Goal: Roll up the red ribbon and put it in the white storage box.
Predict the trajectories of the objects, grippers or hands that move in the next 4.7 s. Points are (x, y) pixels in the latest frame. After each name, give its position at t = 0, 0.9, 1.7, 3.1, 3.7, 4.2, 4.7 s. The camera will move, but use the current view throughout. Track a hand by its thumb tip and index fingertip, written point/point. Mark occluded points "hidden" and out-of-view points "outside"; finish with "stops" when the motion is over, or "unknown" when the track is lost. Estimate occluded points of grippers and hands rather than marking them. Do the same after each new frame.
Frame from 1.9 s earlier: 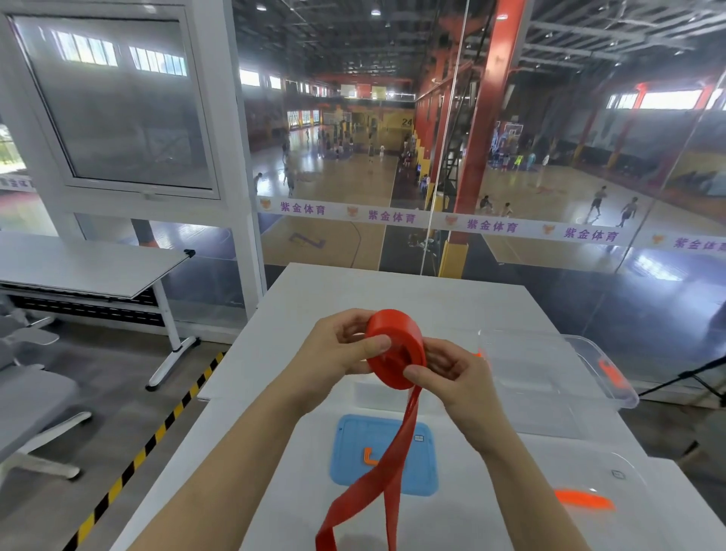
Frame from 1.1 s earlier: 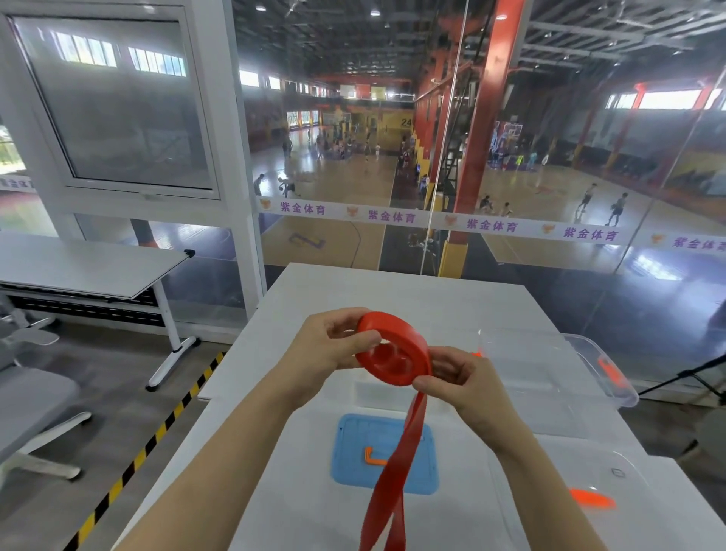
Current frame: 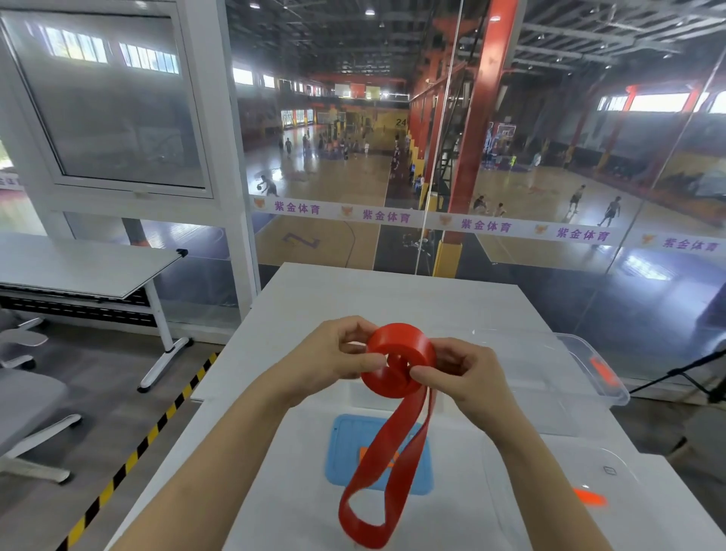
red ribbon: (397, 361) (389, 384) (388, 384) (392, 384) (395, 376) (390, 370) (394, 393)
left hand: (389, 358)/(388, 338) (394, 390)/(392, 350) (394, 388)/(393, 349) (384, 382)/(384, 348) (378, 365)/(383, 343) (368, 341)/(377, 331) (387, 358)/(387, 336)
right hand: (411, 369)/(412, 347) (397, 388)/(398, 370) (396, 392)/(395, 365) (405, 385)/(402, 368) (415, 379)/(413, 357) (402, 376)/(402, 349) (402, 382)/(401, 366)

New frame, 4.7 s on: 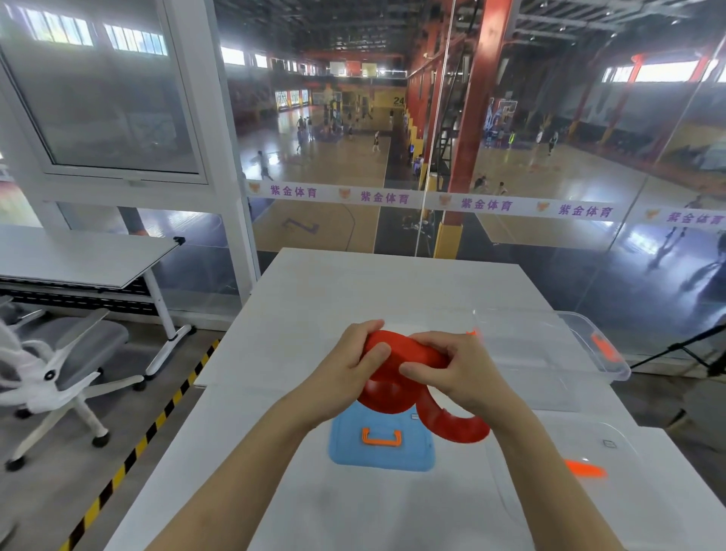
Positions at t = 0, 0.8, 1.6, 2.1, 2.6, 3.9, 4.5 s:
red ribbon: (394, 375) (396, 355) (387, 352) (372, 345) (370, 354) (383, 363) (380, 358)
left hand: (385, 340)/(385, 318) (356, 322)/(370, 320) (372, 333)/(373, 317) (355, 333)/(351, 312) (345, 333)/(351, 321) (374, 333)/(377, 319) (350, 329)/(364, 330)
right hand: (401, 364)/(400, 347) (409, 370)/(424, 325) (436, 350)/(436, 332) (458, 350)/(455, 339) (459, 340)/(449, 347) (400, 360)/(400, 335) (406, 352)/(409, 337)

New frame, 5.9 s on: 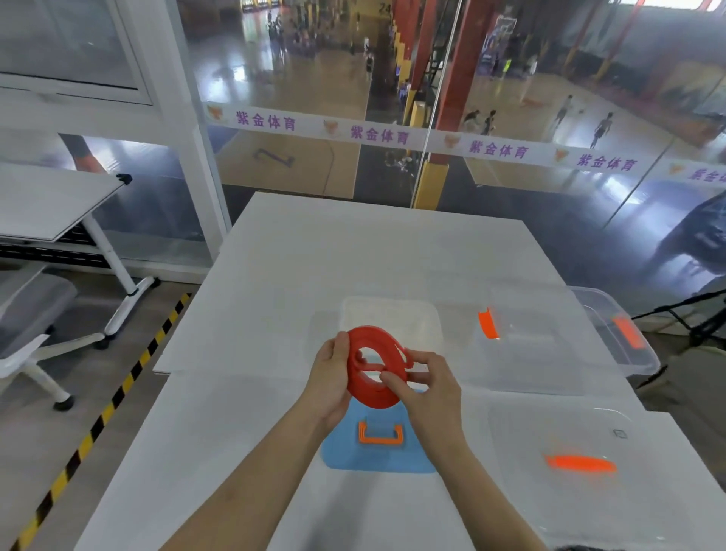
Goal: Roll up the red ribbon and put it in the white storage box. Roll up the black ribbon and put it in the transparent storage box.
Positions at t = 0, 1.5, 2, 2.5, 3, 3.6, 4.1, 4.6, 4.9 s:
red ribbon: (375, 367) (364, 340) (365, 340) (370, 332) stops
left hand: (341, 335)/(359, 348) (373, 354)/(340, 317) (374, 352)/(339, 314) (373, 362)/(363, 336) (480, 520)/(474, 481) outside outside outside outside
right hand: (384, 373)/(404, 355) (373, 340)/(376, 340) (371, 339)/(382, 333) (414, 356)/(413, 346) outside/(544, 532) outside outside outside outside

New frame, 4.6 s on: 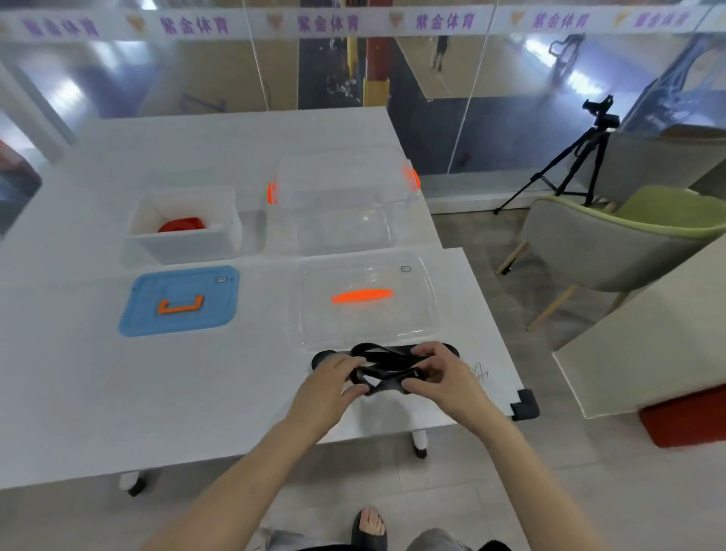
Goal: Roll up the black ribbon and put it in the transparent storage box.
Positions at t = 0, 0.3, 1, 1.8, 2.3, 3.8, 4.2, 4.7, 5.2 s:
black ribbon: (386, 366) (381, 345) (360, 334) (381, 317) (380, 316) (384, 282) (386, 285) (393, 262) (386, 271)
left hand: (365, 384)/(366, 358) (365, 344)/(370, 316) (353, 295)/(357, 284) (320, 268)/(322, 251) (346, 290)/(329, 277) (342, 255)/(338, 207) (370, 253)/(372, 248) (358, 238)/(361, 221) (358, 253)/(368, 236)
right hand: (405, 385)/(412, 357) (376, 319)/(388, 304) (374, 285)/(372, 286) (349, 282)/(359, 266) (345, 284)/(364, 269) (380, 262)/(387, 232) (383, 265)/(396, 237) (397, 241)/(409, 225) (378, 264)/(385, 222)

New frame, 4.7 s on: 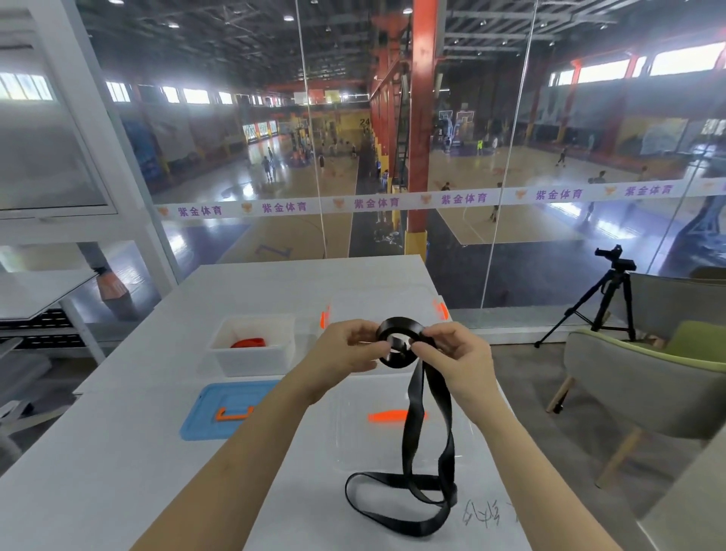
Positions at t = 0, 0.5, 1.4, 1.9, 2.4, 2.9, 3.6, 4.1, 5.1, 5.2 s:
black ribbon: (415, 369) (409, 377) (413, 367) (413, 375) (415, 366) (415, 364) (413, 361) (412, 364) (411, 340) (410, 337)
left hand: (386, 346)/(389, 335) (386, 356)/(393, 345) (384, 326)/(392, 315) (383, 353)/(391, 327) (388, 336)/(395, 325) (396, 346)/(403, 340) (396, 338)/(405, 328) (382, 345)/(391, 331) (386, 308)/(394, 296) (383, 307)/(391, 294)
right hand: (414, 350)/(422, 338) (401, 366)/(405, 336) (414, 352)/(410, 331) (409, 357)/(406, 355) (411, 364)/(410, 344) (412, 358)/(410, 345) (411, 347)/(407, 334) (412, 362)/(411, 346) (411, 330)/(409, 308) (416, 339)/(418, 312)

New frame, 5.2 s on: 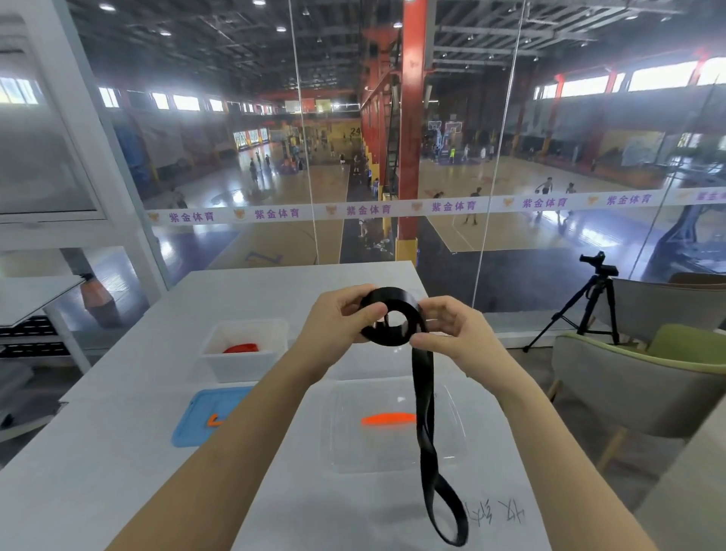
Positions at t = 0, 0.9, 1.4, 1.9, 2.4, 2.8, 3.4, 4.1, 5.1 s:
black ribbon: (405, 336) (402, 335) (407, 340) (409, 354) (410, 361) (407, 365) (416, 365) (409, 349) (414, 347)
left hand: (379, 307)/(386, 295) (378, 301)/(389, 291) (384, 307)/(396, 300) (384, 324)/(387, 294) (383, 333)/(392, 325) (393, 345)/(400, 338) (389, 342)/(395, 320) (384, 321)/(397, 317) (389, 317)/(403, 312)
right hand: (411, 338)/(412, 312) (418, 332)/(417, 312) (421, 332)/(417, 310) (412, 344)/(408, 330) (413, 360)/(410, 346) (407, 357)/(405, 350) (417, 357)/(412, 343) (436, 353)/(426, 342) (437, 351)/(434, 329)

